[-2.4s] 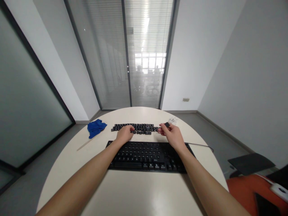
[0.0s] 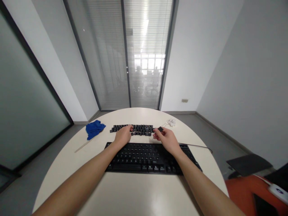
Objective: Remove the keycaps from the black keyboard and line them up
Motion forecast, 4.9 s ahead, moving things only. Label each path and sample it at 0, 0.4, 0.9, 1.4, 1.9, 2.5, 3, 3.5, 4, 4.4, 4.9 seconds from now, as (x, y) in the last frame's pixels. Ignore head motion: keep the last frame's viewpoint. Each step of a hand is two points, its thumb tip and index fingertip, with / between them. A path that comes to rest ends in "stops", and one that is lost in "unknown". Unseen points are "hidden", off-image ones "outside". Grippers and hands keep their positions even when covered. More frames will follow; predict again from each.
wire keycap puller with black handle: (161, 129) (161, 129) (160, 130) (156, 132) (134, 146) (136, 146) (138, 142) (140, 140) stops
black keycap: hidden hidden hidden hidden hidden hidden hidden (133, 147) (130, 141) (127, 135) (131, 134)
left hand: (128, 134)/(133, 128) (128, 134)/(133, 129) (131, 135)/(132, 131) (128, 137)/(129, 132) (123, 144)/(126, 142) (126, 151)/(130, 150) (130, 155)/(131, 151) (132, 152)/(135, 151) (129, 144)/(131, 141) (127, 137)/(128, 134) (130, 136)/(129, 134)
right hand: (155, 129)/(154, 134) (154, 129)/(155, 134) (153, 130)/(154, 135) (150, 133)/(150, 137) (128, 150)/(132, 154) (131, 150)/(136, 156) (133, 144)/(133, 150) (135, 141)/(133, 142) (136, 139)/(136, 143) stops

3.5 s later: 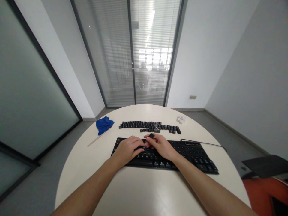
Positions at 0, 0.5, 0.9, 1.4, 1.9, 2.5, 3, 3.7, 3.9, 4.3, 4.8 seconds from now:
wire keycap puller with black handle: (151, 136) (153, 135) (153, 135) (153, 135) (153, 135) (153, 136) (148, 141) (144, 146) (144, 146) (142, 145) (146, 141)
black keycap: (145, 143) (141, 138) (136, 131) (140, 130) stops
left hand: (144, 149)/(146, 147) (140, 140)/(141, 137) (136, 134)/(137, 131) (140, 133)/(139, 131) (140, 131)/(139, 129) (138, 131)/(139, 127) (127, 136)/(126, 138) (128, 138)/(126, 139) (133, 140)/(134, 141) (135, 148)/(138, 149) (140, 153)/(139, 151)
right hand: (147, 138)/(144, 138) (147, 136)/(147, 139) (148, 136)/(147, 140) (148, 136)/(147, 140) (148, 136)/(148, 140) (148, 136)/(148, 141) (142, 145)/(141, 143) (139, 151)/(138, 150) (139, 151)/(139, 152) (138, 152)/(140, 153) (141, 145)/(142, 149)

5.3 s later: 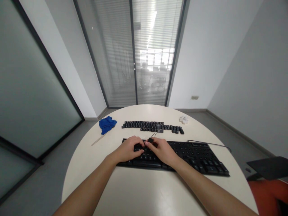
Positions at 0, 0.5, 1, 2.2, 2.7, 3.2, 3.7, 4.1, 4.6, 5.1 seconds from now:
wire keycap puller with black handle: (150, 140) (153, 137) (154, 136) (155, 138) (155, 138) (151, 142) (143, 146) (142, 142) (148, 138) (149, 140)
black keycap: hidden (146, 145) (148, 142) (139, 129) stops
left hand: (143, 151)/(144, 148) (145, 147)/(148, 145) (148, 150)/(150, 147) (139, 131)/(139, 129) (140, 131)/(140, 127) (136, 135)/(136, 131) (134, 143)/(136, 141) (134, 144)/(135, 142) (139, 150)/(139, 146) (141, 150)/(142, 147)
right hand: (146, 143)/(147, 147) (148, 139)/(146, 141) (149, 138)/(149, 142) (151, 140)/(150, 140) (151, 140)/(151, 141) (146, 145)/(144, 144) (139, 151)/(138, 150) (138, 146)/(139, 147) (142, 140)/(142, 140) (144, 141)/(144, 147)

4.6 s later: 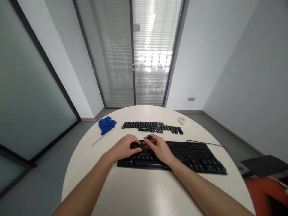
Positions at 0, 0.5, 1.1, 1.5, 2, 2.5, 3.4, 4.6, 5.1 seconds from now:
wire keycap puller with black handle: (149, 138) (151, 140) (152, 138) (154, 137) (154, 136) (154, 137) (158, 138) (148, 142) (139, 145)
black keycap: hidden hidden (145, 146) (147, 144) (148, 143) (140, 135) (135, 130) stops
left hand: (141, 150)/(141, 146) (143, 150)/(144, 147) (143, 147)/(145, 144) (145, 146)/(149, 145) (147, 148)/(150, 146) (140, 138)/(140, 135) (136, 131)/(136, 130) (132, 141)/(134, 139) (132, 149)/(134, 144)
right hand: (144, 140)/(144, 140) (146, 142)/(146, 147) (148, 139)/(146, 144) (149, 138)/(148, 143) (150, 137)/(149, 144) (149, 138)/(148, 139) (152, 139)/(152, 140) (145, 145)/(145, 148) (138, 150)/(136, 150)

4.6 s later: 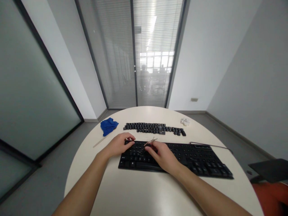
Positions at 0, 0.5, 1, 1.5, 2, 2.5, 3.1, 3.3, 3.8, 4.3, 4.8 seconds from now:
wire keycap puller with black handle: (149, 144) (140, 147) (145, 143) (148, 143) (150, 142) (151, 141) (155, 138) (155, 139) (154, 140) stops
black keycap: hidden hidden hidden hidden hidden (145, 148) (147, 145) (138, 136) (132, 129) (135, 130) (135, 130)
left hand: (133, 142)/(135, 141) (133, 151)/(135, 146) (139, 156)/(139, 152) (138, 152)/(141, 149) (143, 153)/(146, 145) (145, 152)/(147, 150) (146, 147)/(148, 145) (138, 137)/(140, 135) (132, 132)/(133, 129) (135, 132)/(135, 130) (134, 132)/(135, 127)
right hand: (146, 147)/(146, 150) (139, 152)/(137, 152) (143, 144)/(144, 148) (147, 145)/(146, 149) (150, 143)/(149, 147) (150, 142)/(150, 147) (152, 139)/(152, 144) (152, 140)/(152, 144) stops

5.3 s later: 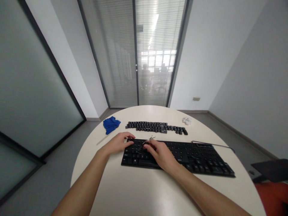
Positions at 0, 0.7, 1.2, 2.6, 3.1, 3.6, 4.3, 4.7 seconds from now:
wire keycap puller with black handle: (147, 143) (140, 145) (142, 143) (150, 137) stops
black keycap: hidden hidden hidden (141, 141) (144, 143) (140, 137) (133, 129) (134, 129)
left hand: (133, 142)/(135, 139) (134, 149)/(136, 147) (134, 150)/(137, 144) (142, 145)/(144, 139) (144, 147)/(146, 146) (142, 140)/(143, 136) (133, 131)/(133, 129) (135, 130)/(134, 129)
right hand: (145, 145)/(145, 148) (138, 150)/(138, 150) (141, 145)/(143, 149) (148, 138)/(148, 142) (148, 138)/(149, 142) stops

